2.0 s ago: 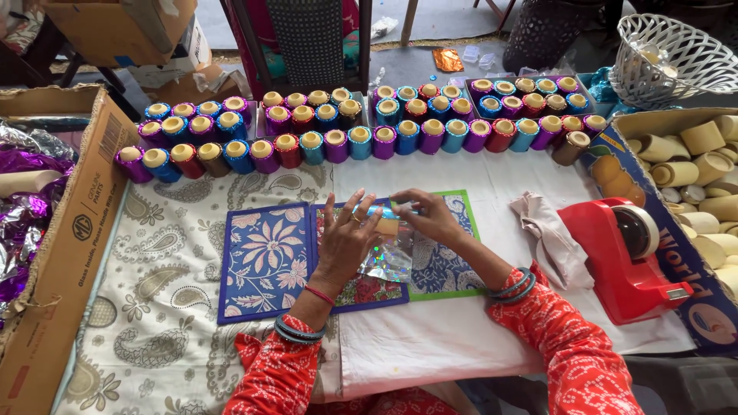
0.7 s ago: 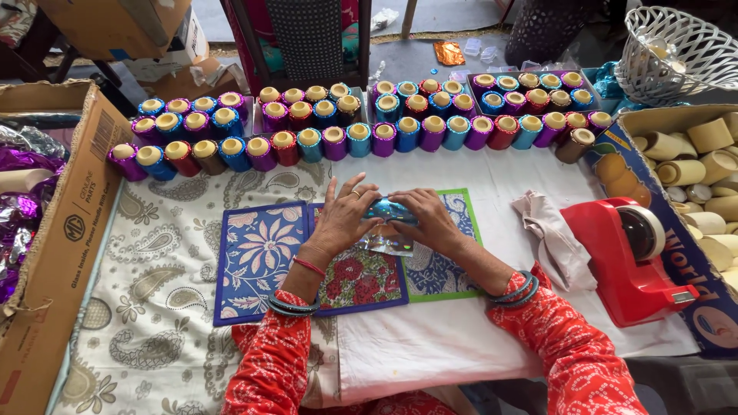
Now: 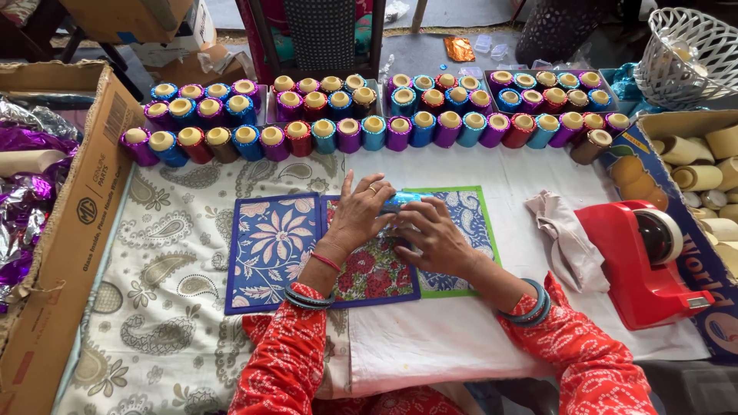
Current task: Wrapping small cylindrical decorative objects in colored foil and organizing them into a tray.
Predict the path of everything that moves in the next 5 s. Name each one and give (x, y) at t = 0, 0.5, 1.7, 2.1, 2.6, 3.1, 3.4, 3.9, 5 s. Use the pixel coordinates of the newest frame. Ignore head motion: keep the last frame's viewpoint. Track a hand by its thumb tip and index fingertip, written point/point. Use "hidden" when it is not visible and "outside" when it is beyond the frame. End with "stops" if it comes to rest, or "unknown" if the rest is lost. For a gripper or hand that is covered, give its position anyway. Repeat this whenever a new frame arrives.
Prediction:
left hand: (392, 218)/(392, 192) (395, 219)/(392, 195) (395, 216)/(394, 199) (399, 230)/(395, 201) (396, 225)/(394, 206) (388, 215)/(388, 205) (365, 188)/(363, 171) (396, 222)/(392, 200) (397, 212)/(395, 194)
right hand: (397, 249)/(393, 230) (405, 230)/(405, 223) (410, 221)/(411, 218) (410, 220)/(412, 217) (420, 209)/(428, 186) (406, 218)/(409, 196) (407, 215)/(410, 197) (408, 215)/(406, 198) (703, 266)/(710, 263)

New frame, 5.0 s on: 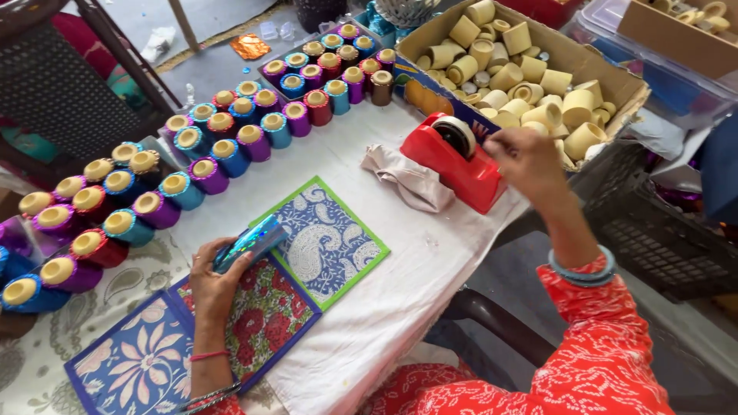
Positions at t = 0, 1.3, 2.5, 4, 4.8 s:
right hand: (484, 148)/(488, 143) (513, 162)/(513, 158) (269, 252)/(277, 246) (265, 239)/(282, 227) (273, 258)/(242, 223)

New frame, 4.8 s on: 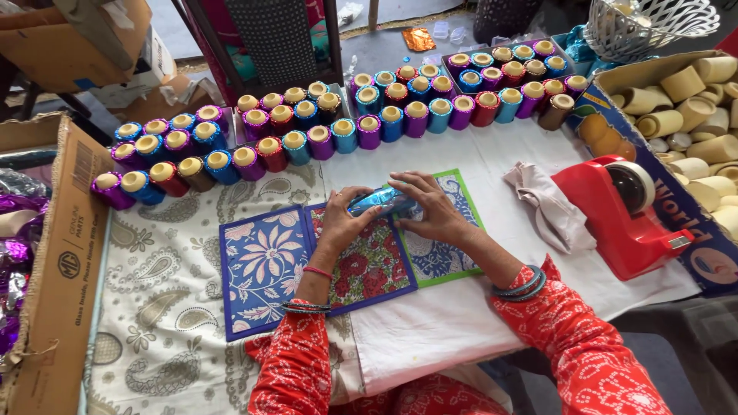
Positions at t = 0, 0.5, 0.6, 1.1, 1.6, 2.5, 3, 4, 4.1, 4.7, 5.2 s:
left hand: (380, 210)/(372, 194) (385, 218)/(366, 178) (385, 216)/(364, 172) (389, 204)/(371, 186) (384, 209)/(347, 166) (378, 224)/(361, 206) (379, 224)/(374, 213) (381, 226)/(375, 214) (380, 227)/(375, 214) (377, 227)/(372, 207) (378, 226)/(369, 208)
right hand: (397, 223)/(389, 182) (392, 226)/(381, 189) (392, 226)/(383, 190) (382, 217)/(389, 183) (389, 217)/(382, 203) (387, 223)/(385, 215) (395, 206)/(395, 192) (391, 208)/(383, 194) (390, 209)/(377, 188) (381, 225)/(375, 214) (381, 224)/(381, 211)

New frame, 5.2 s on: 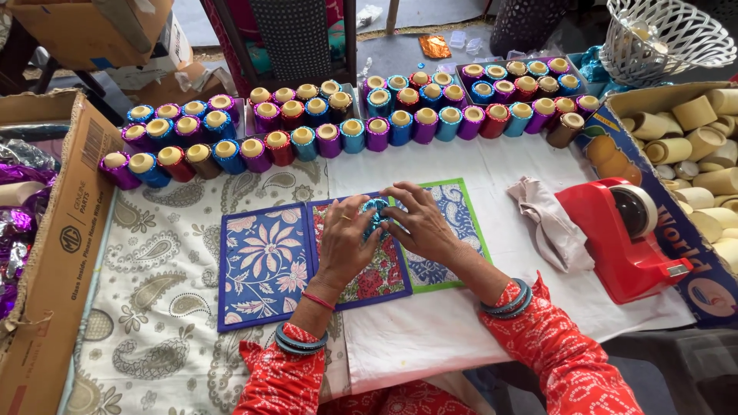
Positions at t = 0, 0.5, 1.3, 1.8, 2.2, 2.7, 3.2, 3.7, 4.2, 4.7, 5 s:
left hand: (379, 229)/(372, 210) (379, 230)/(373, 215) (378, 232)/(373, 215) (377, 232)/(375, 211) (377, 232)/(370, 206) (376, 232)/(368, 207) (376, 231)/(367, 211) (375, 231)/(366, 211) (354, 210)/(353, 210) (361, 212)/(363, 210) (363, 212)/(365, 205)
right hand: (383, 226)/(383, 213) (381, 226)/(374, 207) (384, 229)/(382, 211) (383, 229)/(382, 213) (382, 227)/(383, 209) (382, 229)/(381, 210) (385, 228)/(377, 207) (401, 220)/(387, 206) (397, 209)/(389, 194) (384, 228)/(375, 196) (382, 231)/(376, 195)

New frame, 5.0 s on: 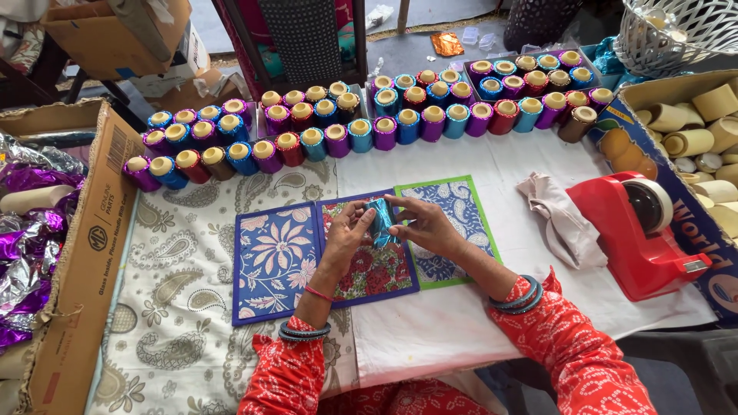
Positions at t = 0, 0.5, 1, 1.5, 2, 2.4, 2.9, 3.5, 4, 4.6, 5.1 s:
cylinder wrapped in blue foil: (382, 221) (384, 213) (382, 216) (381, 216) (385, 218) (388, 214) (386, 216) (378, 221) (379, 225) (380, 230) (395, 214)
left hand: (372, 213)/(374, 206) (387, 222)/(374, 191) (386, 223)/(378, 201) (386, 225)/(371, 196) (398, 226)/(369, 192) (367, 215)/(374, 195) (389, 225)/(373, 196) (370, 214)/(373, 205) (374, 219)/(377, 210) (379, 223)/(379, 213) (379, 221)/(387, 199)
right hand: (391, 231)/(385, 196) (395, 221)/(391, 192) (397, 219)/(390, 198) (393, 232)/(389, 200) (396, 222)/(390, 198) (400, 214)/(393, 196) (396, 219)/(392, 199) (398, 224)/(388, 203) (390, 240)/(388, 227) (390, 238)/(385, 217) (405, 220)/(403, 215)

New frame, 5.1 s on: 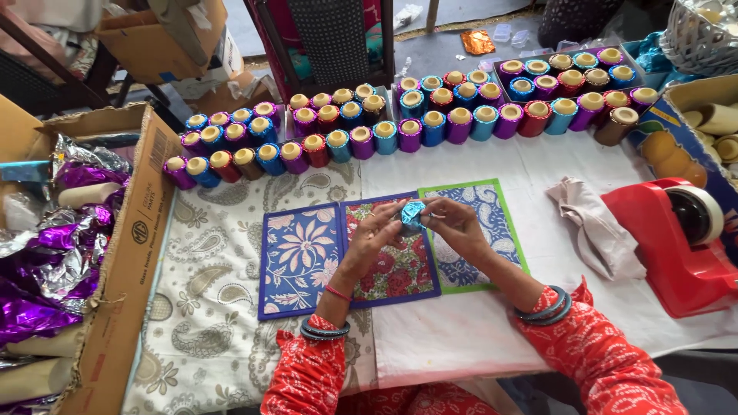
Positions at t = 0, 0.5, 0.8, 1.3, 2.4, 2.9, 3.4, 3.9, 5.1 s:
cylinder wrapped in blue foil: (413, 216) (406, 220) (406, 219) (409, 220) (400, 224) (400, 224) (405, 217) stops
left hand: (397, 222)/(405, 200) (406, 229)/(403, 200) (408, 230)/(404, 203) (399, 223)/(405, 203) (395, 219)/(398, 209) (402, 224)/(402, 209) (410, 230)/(405, 204) (402, 221)/(393, 195) (398, 223)/(399, 215)
right hand: (423, 221)/(421, 216) (412, 227)/(413, 218) (412, 228)/(410, 197) (415, 229)/(410, 217) (403, 239)/(408, 222) (409, 228)/(405, 211) (412, 212)/(408, 203) (413, 218)/(405, 209) (408, 219)/(407, 200)

